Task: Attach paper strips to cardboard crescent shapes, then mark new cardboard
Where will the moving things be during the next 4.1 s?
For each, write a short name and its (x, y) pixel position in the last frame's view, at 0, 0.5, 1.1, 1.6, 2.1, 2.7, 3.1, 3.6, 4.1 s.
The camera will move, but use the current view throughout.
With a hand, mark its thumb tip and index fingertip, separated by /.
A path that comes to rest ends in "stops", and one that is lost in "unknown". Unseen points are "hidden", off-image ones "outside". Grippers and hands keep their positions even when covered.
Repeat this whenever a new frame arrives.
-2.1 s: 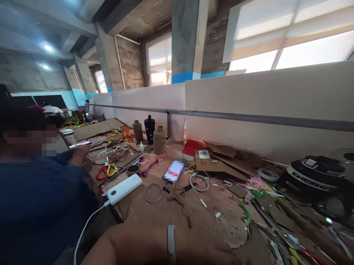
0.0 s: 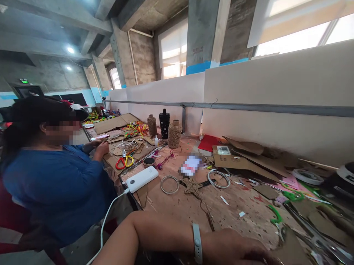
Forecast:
cardboard crescent: (290, 249) (288, 251) (290, 258) outside outside (255, 242) (254, 241) (252, 241) (251, 240)
left hand: outside outside outside (225, 184)/(222, 187) (259, 255)/(249, 258) (228, 230)/(220, 232) (219, 212)/(211, 213) (232, 233)/(221, 235) (235, 237)/(221, 237)

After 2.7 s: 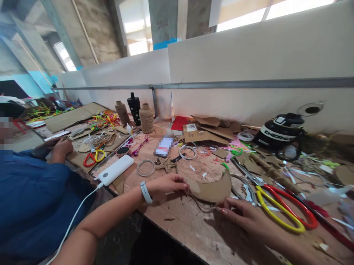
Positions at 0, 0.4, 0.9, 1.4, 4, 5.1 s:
cardboard crescent: (210, 191) (210, 190) (210, 190) (211, 190) (216, 166) (216, 166)
left hand: (193, 189)/(188, 192) (187, 178)/(182, 180) (196, 190)/(189, 194) (198, 192)/(190, 196) unknown
right hand: (219, 208)/(221, 216) (230, 189)/(233, 206) (220, 201)/(225, 208) (224, 194)/(229, 200) (258, 179)/(257, 179) (252, 187)/(262, 193)

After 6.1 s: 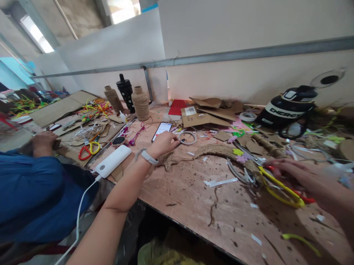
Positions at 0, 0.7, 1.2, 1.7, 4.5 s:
cardboard crescent: (217, 149) (217, 149) (220, 151) (217, 147) (228, 180)
left hand: (180, 141)/(177, 144) (187, 145)/(185, 146) (198, 160)/(196, 154) (199, 157)/(196, 149) outside
right hand: (266, 163)/(267, 167) (267, 163)/(261, 157) (258, 171)/(271, 177) unknown

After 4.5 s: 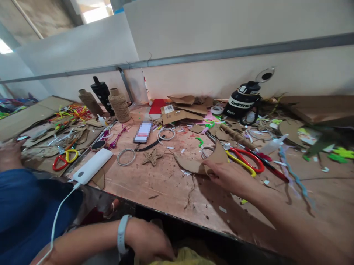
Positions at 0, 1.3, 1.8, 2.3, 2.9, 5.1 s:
cardboard crescent: (200, 165) (200, 159) (200, 159) (200, 160) (197, 161) (194, 160)
red and yellow scissors: (229, 150) (229, 150) (229, 150) (229, 150) (229, 150) (220, 148)
thin roll of white tape: (166, 134) (166, 134) (166, 134) (166, 134) (190, 141) (172, 128)
left hand: outside (177, 181)/(169, 182) (162, 139)/(164, 139) (160, 134)/(162, 133) (194, 138)/(191, 134) (172, 132)/(176, 135)
right hand: (215, 175)/(202, 163) (202, 194)/(211, 201) (201, 175)/(200, 180) (203, 171)/(202, 176) (211, 152)/(207, 159) (219, 162)/(218, 150)

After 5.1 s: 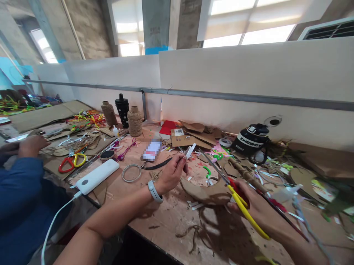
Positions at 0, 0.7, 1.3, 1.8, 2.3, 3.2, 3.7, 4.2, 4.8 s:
red and yellow scissors: (230, 185) (225, 186) (225, 191) (225, 191) (234, 183) (221, 192) (219, 196) (249, 183) (248, 189)
thin roll of white tape: (186, 156) (188, 158) (191, 162) (190, 162) (181, 155) (174, 155) stops
short white paper strip: (192, 149) (195, 153) (202, 158) (202, 159) (198, 162) (193, 166) (196, 165) (193, 170) (202, 188)
left hand: (186, 159)/(187, 162) (188, 162)/(190, 165) (192, 165)/(190, 174) (192, 166)/(192, 173) (187, 160)/(187, 163) (183, 147)/(193, 171) (195, 168)/(195, 168) (192, 165)/(194, 170) (203, 186)/(201, 195)
right hand: (228, 201)/(228, 186) (221, 201)/(221, 184) (221, 202)/(226, 199) (224, 199)/(226, 196) (231, 190)/(237, 188) (220, 202)/(226, 192) (217, 205)/(226, 199) (250, 190)/(262, 195) (232, 189)/(229, 187)

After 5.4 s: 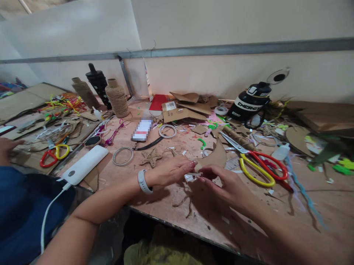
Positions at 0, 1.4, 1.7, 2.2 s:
cardboard crescent: (213, 161) (202, 165) (206, 163) (209, 162)
short white paper strip: (191, 176) (190, 169) (189, 169) (186, 163)
left hand: (197, 163)/(194, 180) (188, 166)/(187, 169) (187, 167)/(185, 170) (182, 163)/(180, 166)
right hand: (202, 178)/(199, 177) (194, 170)/(199, 175) (192, 170)/(197, 175) (188, 167)/(191, 172)

